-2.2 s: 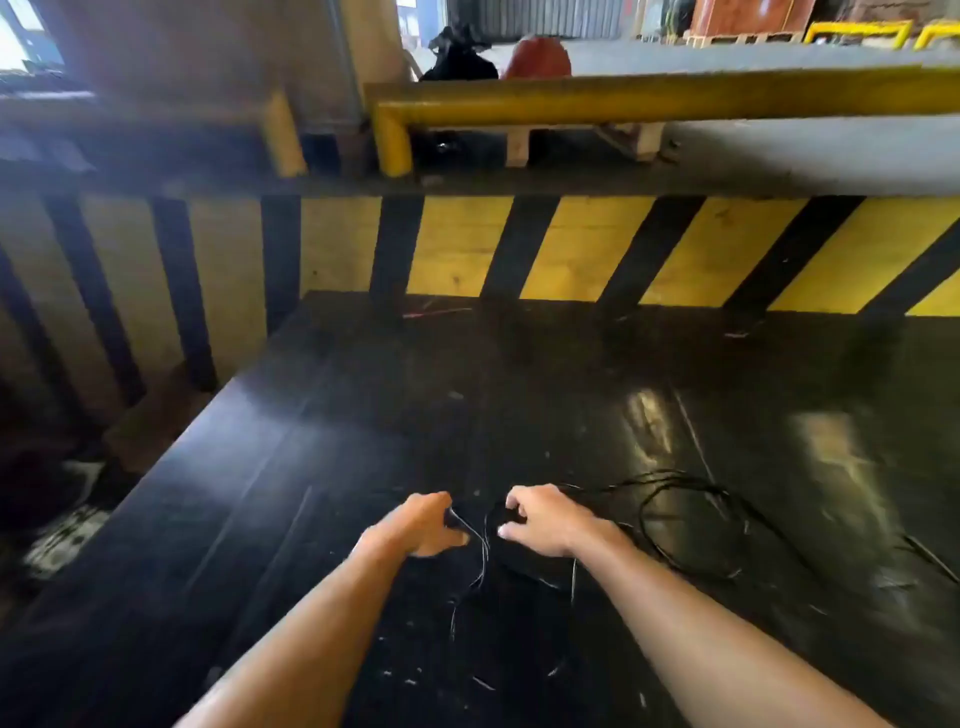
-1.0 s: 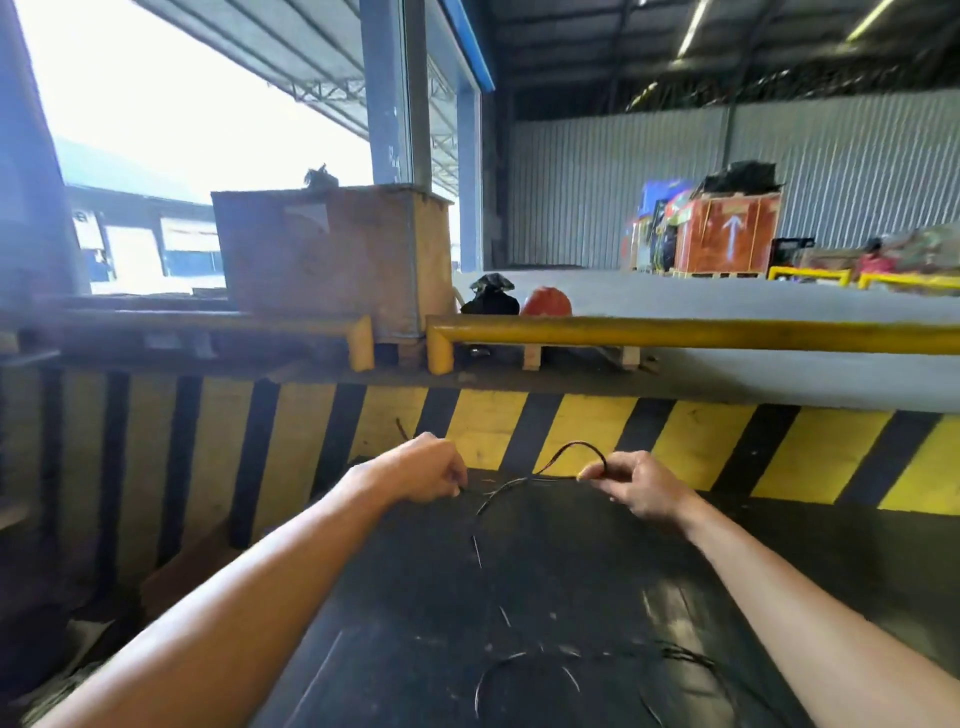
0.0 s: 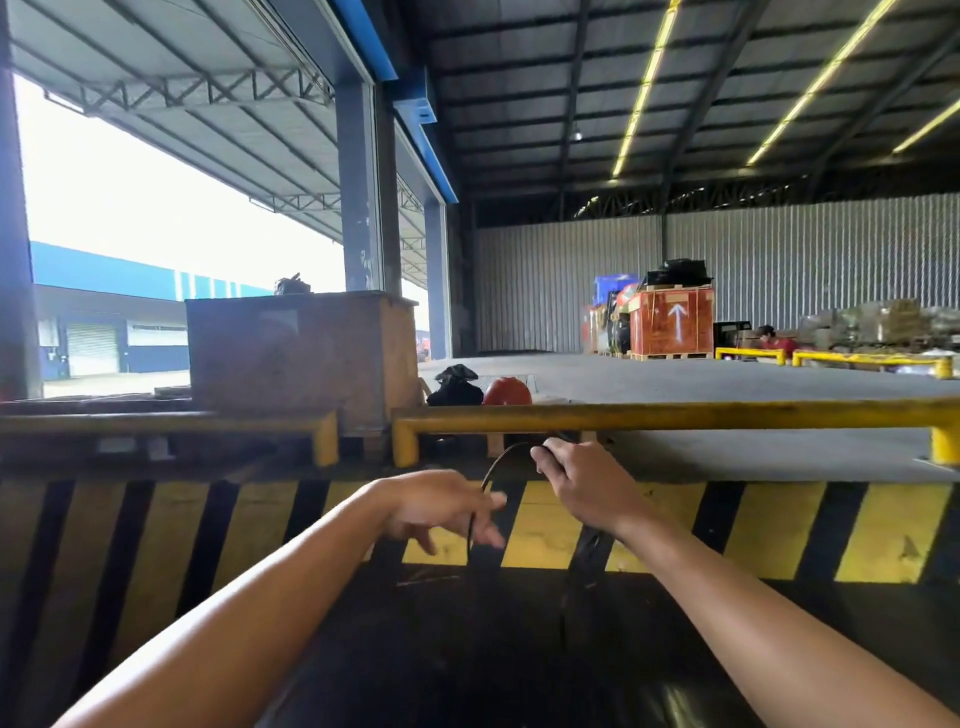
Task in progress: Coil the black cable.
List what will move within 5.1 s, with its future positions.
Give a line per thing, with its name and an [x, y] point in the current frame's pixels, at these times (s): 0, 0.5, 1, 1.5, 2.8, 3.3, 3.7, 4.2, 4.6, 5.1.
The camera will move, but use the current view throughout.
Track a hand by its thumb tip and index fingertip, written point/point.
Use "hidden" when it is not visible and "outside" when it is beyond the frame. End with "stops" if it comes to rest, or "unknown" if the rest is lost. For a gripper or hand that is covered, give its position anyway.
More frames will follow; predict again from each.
black cable: [518, 480] [516, 498] [552, 479] [532, 486] [506, 435] [568, 515] [483, 460] [445, 482] [543, 523] [490, 550]
left hand: [506, 500]/[493, 541] [470, 409]/[477, 417] [556, 418]/[605, 407] [488, 504]/[496, 521] [500, 373]/[531, 369] [583, 454]/[638, 462] [474, 408]/[495, 400] [438, 419]/[453, 427] [550, 466]/[602, 473] [532, 520]/[527, 554]
right hand: [532, 447]/[537, 464] [569, 505]/[572, 523] [573, 501]/[569, 527] [601, 431]/[616, 450] [543, 576]/[549, 575] [619, 475]/[617, 472] [587, 492]/[594, 503] [573, 506]/[567, 507] [598, 474]/[606, 493] [598, 463]/[622, 472]

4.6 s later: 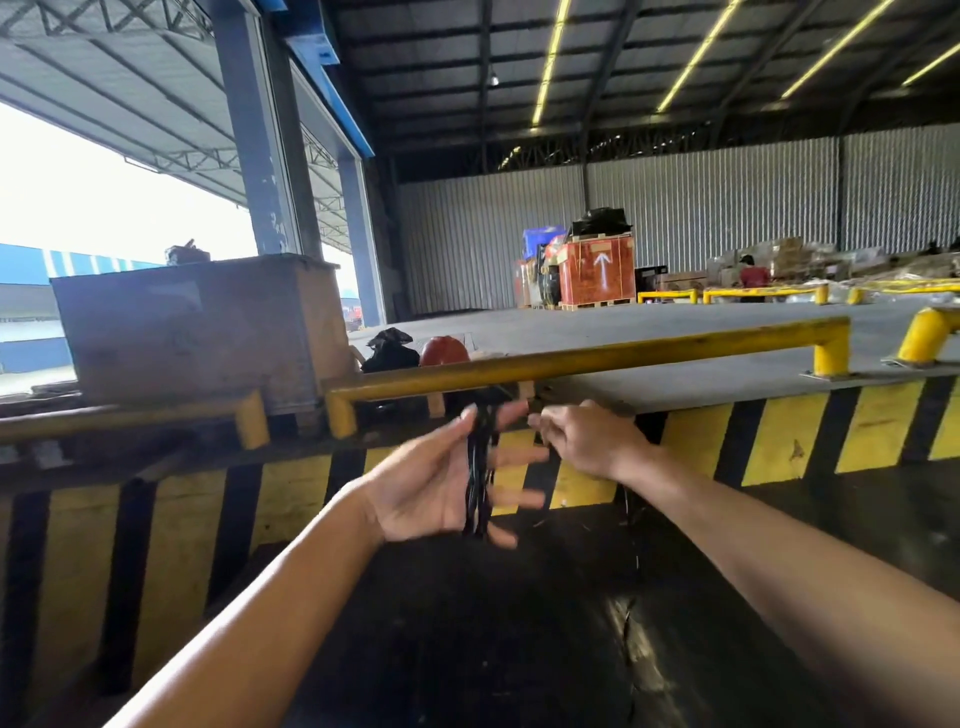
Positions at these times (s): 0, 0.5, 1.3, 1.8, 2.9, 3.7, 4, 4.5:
black cable: [480, 473] [429, 508] [442, 540] [455, 396] [442, 490] [486, 458] [492, 467] [520, 484]
left hand: [481, 414]/[533, 415] [469, 472]/[467, 506] [489, 494]/[500, 524] [453, 342]/[482, 337] [481, 446]/[491, 476] [464, 377]/[467, 437] [463, 373]/[466, 448] [477, 402]/[511, 461]
right hand: [531, 418]/[541, 435] [530, 407]/[553, 413] [577, 378]/[605, 397] [505, 511]/[531, 540] [534, 438]/[544, 444] [512, 461]/[485, 469] [507, 432]/[469, 437] [513, 438]/[516, 460]

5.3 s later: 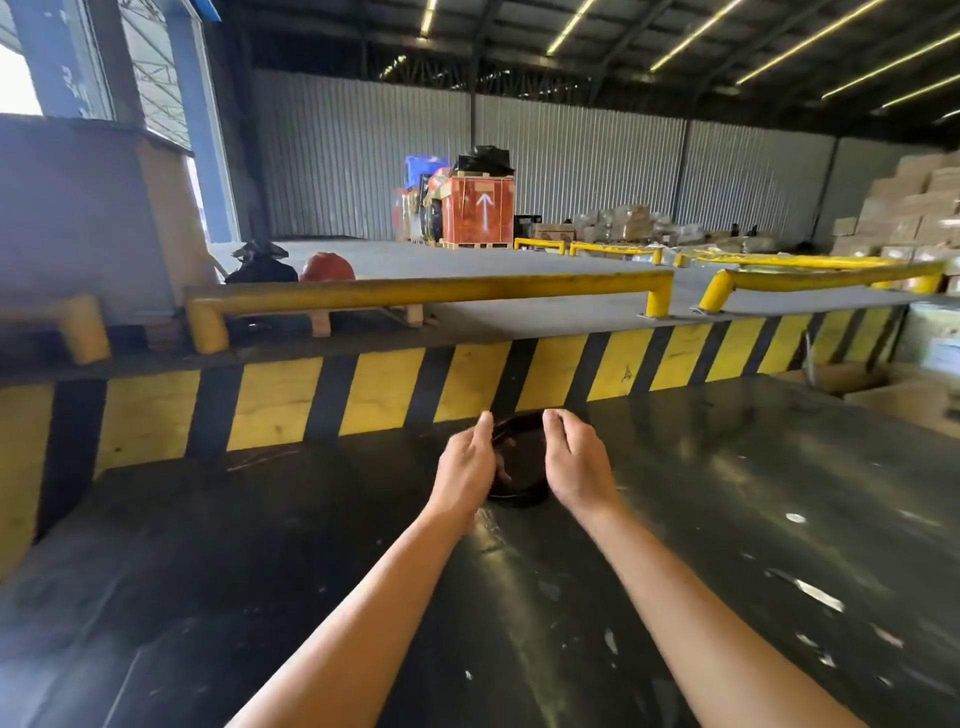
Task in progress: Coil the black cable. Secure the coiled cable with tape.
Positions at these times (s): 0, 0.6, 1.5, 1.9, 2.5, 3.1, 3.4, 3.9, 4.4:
black cable: [519, 458] [518, 598] [490, 504] [483, 454] [491, 426] [496, 419] [492, 421] [509, 399] [523, 394]
black tape strip with white tab: hidden outside [552, 435] [526, 392] [543, 368] [554, 353] [578, 332] [580, 359] [579, 346]
left hand: [487, 408]/[511, 449] [531, 543]/[522, 552] [526, 468]/[527, 467] [514, 411]/[524, 413] [527, 377]/[530, 382] [530, 368]/[530, 378] [526, 371]/[525, 380] [518, 344]/[525, 346] [522, 339]/[531, 344]
right hand: [547, 410]/[533, 416] [576, 587]/[577, 610] [538, 434]/[541, 434] [514, 390]/[510, 393] [530, 372]/[527, 374] [545, 348]/[538, 358] [577, 337]/[572, 339] [552, 366]/[551, 364] [552, 352]/[540, 351]

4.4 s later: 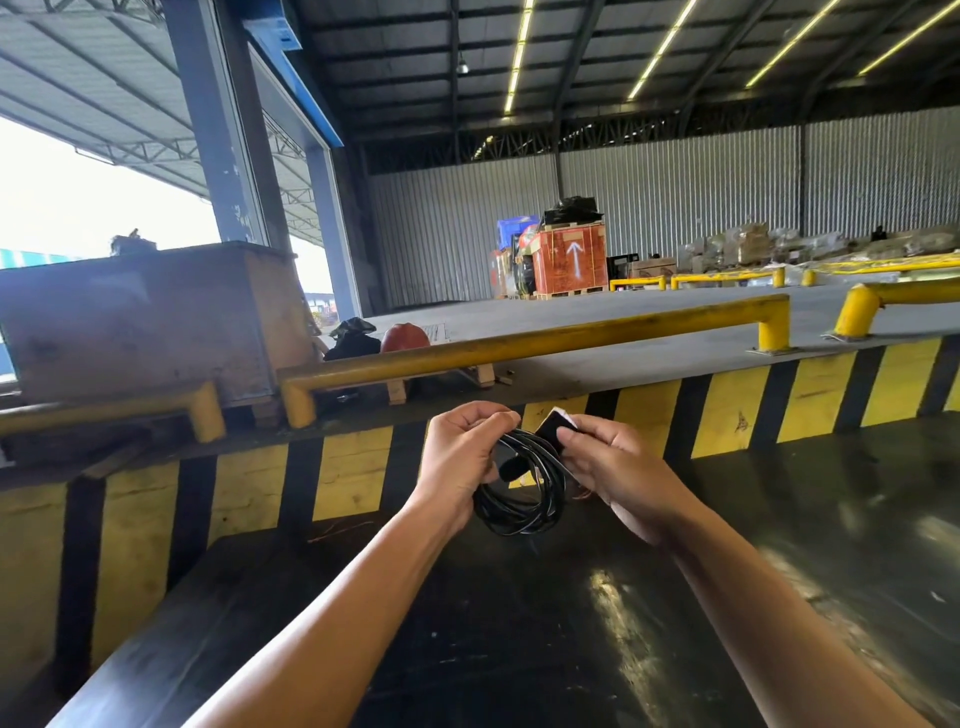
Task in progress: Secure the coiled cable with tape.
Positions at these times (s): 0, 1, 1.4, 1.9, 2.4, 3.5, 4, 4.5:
black cable: [519, 485] [523, 490] [526, 491] [518, 506] [540, 614] outside [506, 472] [493, 417]
black tape strip with white tab: [552, 431] [556, 426] [555, 431] [550, 460] [595, 621] outside [544, 499] [525, 438]
black tape strip with white tab: hidden hidden hidden hidden hidden [567, 702] [518, 412] [503, 338]
left hand: [517, 415]/[523, 422] [513, 421]/[522, 430] [518, 420]/[527, 438] [532, 444]/[522, 451] [528, 612]/[526, 599] [496, 719]/[504, 696] [516, 408]/[519, 431] [497, 354]/[513, 357]
right hand: [551, 429]/[535, 430] [540, 439]/[540, 446] [547, 430]/[546, 424] [546, 459]/[549, 458] [604, 612]/[602, 616] [573, 698]/[570, 688] [526, 407]/[523, 404] [507, 366]/[503, 328]

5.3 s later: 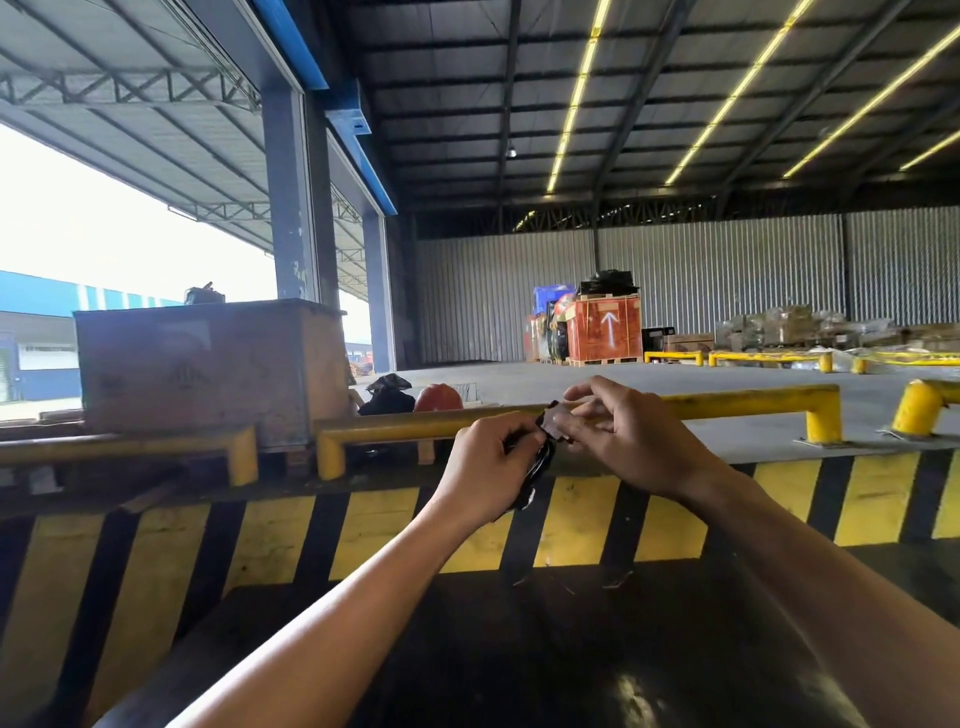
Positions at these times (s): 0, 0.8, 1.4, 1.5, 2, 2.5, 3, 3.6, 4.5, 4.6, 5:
black cable: [531, 465] [531, 492] [533, 501] [525, 502] [521, 505] [561, 470] [565, 468] [551, 468] [574, 483] [576, 484] [569, 489]
black tape strip with white tab: hidden [550, 534] [552, 551] [547, 553] [550, 562] [594, 534] [573, 536] [566, 533] [588, 554] [586, 558] [548, 555]
black tape strip with white tab: [555, 422] [564, 430] [554, 441] [549, 441] [582, 428] [575, 452] [573, 457] [571, 463] [585, 461] [579, 450] [587, 445]
left hand: [539, 431]/[549, 443] [544, 417]/[557, 442] [536, 422]/[553, 449] [527, 424]/[540, 451] [519, 415]/[523, 443] [558, 460]/[554, 457] [537, 415]/[555, 441] [524, 411]/[548, 430] [555, 418]/[576, 436] [559, 421]/[576, 436] [562, 436]/[574, 412]
right hand: [554, 418]/[556, 393] [560, 432]/[562, 415] [546, 444]/[555, 444] [550, 444]/[557, 448] [590, 436]/[589, 429] [569, 444]/[568, 447] [568, 464]/[578, 455] [556, 470]/[544, 461] [587, 472]/[573, 452] [579, 460]/[573, 439] [591, 442]/[586, 430]

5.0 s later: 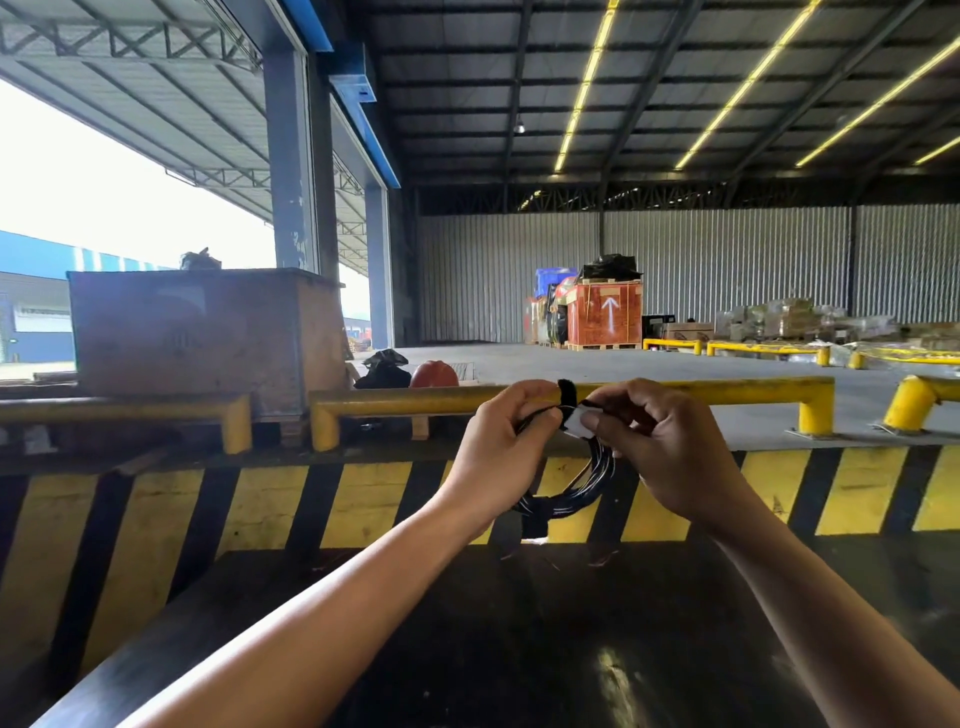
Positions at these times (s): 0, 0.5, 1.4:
black cable: [558, 462] [551, 474] [525, 660]
black tape strip with white tab: [534, 525] [524, 535] [481, 671]
black tape strip with white tab: [579, 419] [577, 425] [563, 648]
left hand: [554, 410]/[568, 386] [557, 419]/[586, 409] [499, 667]/[487, 652]
right hand: [582, 416]/[579, 404] [576, 407]/[576, 379] [569, 641]/[562, 647]

